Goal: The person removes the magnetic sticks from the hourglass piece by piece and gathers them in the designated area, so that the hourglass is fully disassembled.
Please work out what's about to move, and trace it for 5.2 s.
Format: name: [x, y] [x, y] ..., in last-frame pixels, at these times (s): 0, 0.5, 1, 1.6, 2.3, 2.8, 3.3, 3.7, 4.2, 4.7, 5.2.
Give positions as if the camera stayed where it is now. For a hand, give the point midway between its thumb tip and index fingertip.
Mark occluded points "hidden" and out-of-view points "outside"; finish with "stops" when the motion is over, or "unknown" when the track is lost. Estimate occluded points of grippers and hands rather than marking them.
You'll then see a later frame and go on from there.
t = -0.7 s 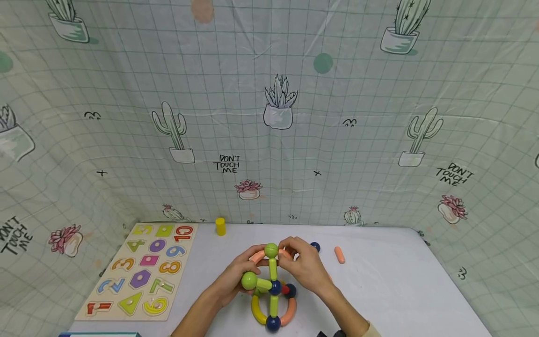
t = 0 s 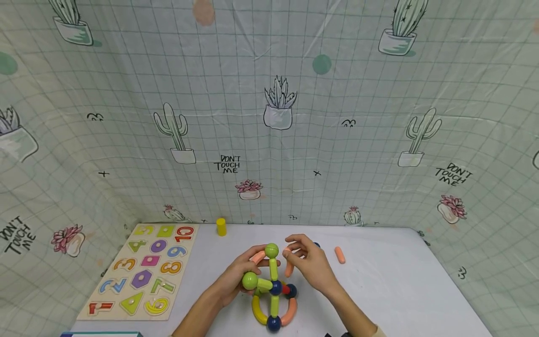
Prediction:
curved pink magnetic stick: [290, 263] [316, 266] [340, 280] [337, 285] [336, 286] [337, 287] hidden hidden hidden hidden hidden
green magnetic ball: [271, 250] [271, 250] [271, 250] [271, 250] [277, 250] [281, 250] [283, 248] [285, 250] [290, 250] [295, 253] [297, 254]
short lime green magnetic stick: [274, 269] [274, 269] [274, 269] [274, 269] [278, 269] [281, 268] [284, 267] [284, 270] [288, 270] stops
curved pink magnetic stick: [258, 256] [258, 256] [258, 256] [258, 256] [263, 256] [267, 255] [268, 253] [269, 254] [272, 255] [275, 254] [276, 254]
green magnetic ball: [250, 280] [250, 280] [250, 280] [250, 280] [254, 278] [257, 276] [259, 275] [259, 275] [260, 272] stops
left hand: [268, 256] [269, 256] [269, 257] [269, 258] [272, 254] [274, 252] [275, 249] [273, 249] [277, 257] [280, 261] [283, 261]
right hand: [286, 245] [312, 249] [335, 264] [331, 269] [332, 272] [328, 262] [289, 245] [283, 245] [287, 248] [293, 252] [295, 251]

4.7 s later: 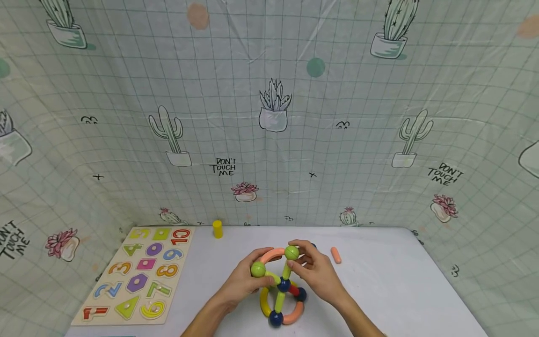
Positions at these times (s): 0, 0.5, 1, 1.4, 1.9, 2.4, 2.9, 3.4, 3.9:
right hand: [289, 251] [291, 251] [292, 252] [291, 252] [291, 250] [290, 248] [294, 243] stops

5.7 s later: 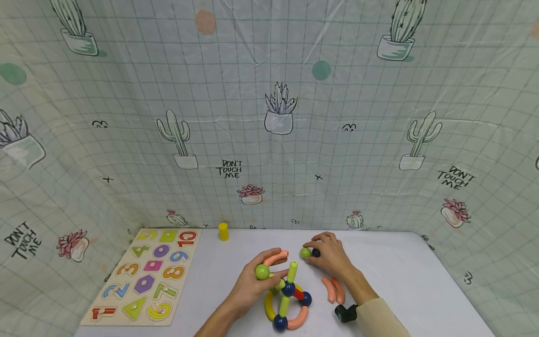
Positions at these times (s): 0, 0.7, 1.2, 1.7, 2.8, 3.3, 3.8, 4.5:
short lime green magnetic stick: [292, 271] [292, 271] [292, 271] [292, 271] [295, 269] [306, 260] [348, 252] [348, 257]
right hand: [306, 251] [307, 247] [297, 259] [291, 274] [293, 272] [306, 263] [349, 252] [353, 254]

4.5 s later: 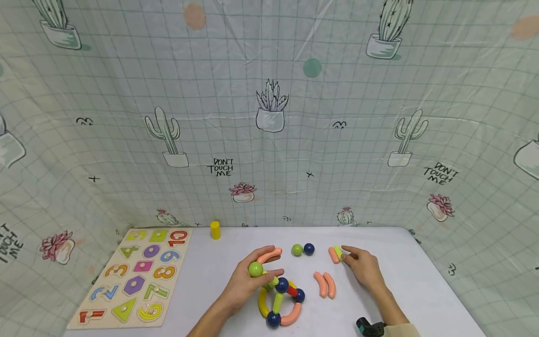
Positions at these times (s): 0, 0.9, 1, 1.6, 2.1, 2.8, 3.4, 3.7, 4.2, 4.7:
curved pink magnetic stick: [269, 255] [269, 255] [269, 255] [269, 255] [269, 255] [274, 258] [278, 274] [279, 275] [284, 269] [299, 266]
right hand: [344, 250] [343, 253] [343, 253] [304, 241] [276, 251] [280, 255] [274, 268] [274, 270] [279, 265] [294, 259]

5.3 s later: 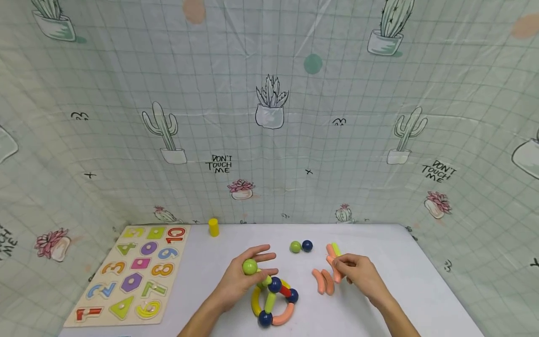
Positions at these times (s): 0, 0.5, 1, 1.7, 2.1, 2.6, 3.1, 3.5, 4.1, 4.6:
curved pink magnetic stick: [335, 269] [340, 278] stops
green magnetic ball: [249, 267] [250, 267] [250, 267] [250, 267] [250, 267] [252, 264] [253, 263] [253, 264] [256, 261] [262, 245]
left hand: [272, 257] [272, 257] [272, 257] [272, 256] [271, 254] [269, 250] [267, 248] [262, 249] [274, 269] [274, 272]
right hand: [333, 261] [338, 270] [336, 274] [335, 274] [335, 273] [333, 263] [280, 253] [254, 259] [257, 256] [263, 243]

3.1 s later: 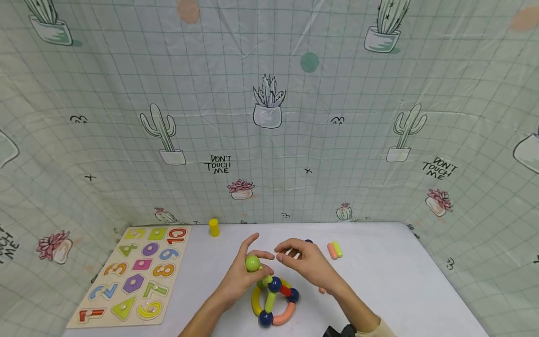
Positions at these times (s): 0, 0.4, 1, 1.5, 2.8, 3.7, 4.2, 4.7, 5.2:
green magnetic ball: [253, 263] [253, 264] [256, 261] [262, 245] [286, 242] [302, 260] [302, 254] stops
left hand: [266, 248] [262, 249] [274, 269] [274, 272] stops
right hand: [279, 253] [253, 259] [257, 256] [262, 243] [286, 239] [302, 257] [304, 251] stops

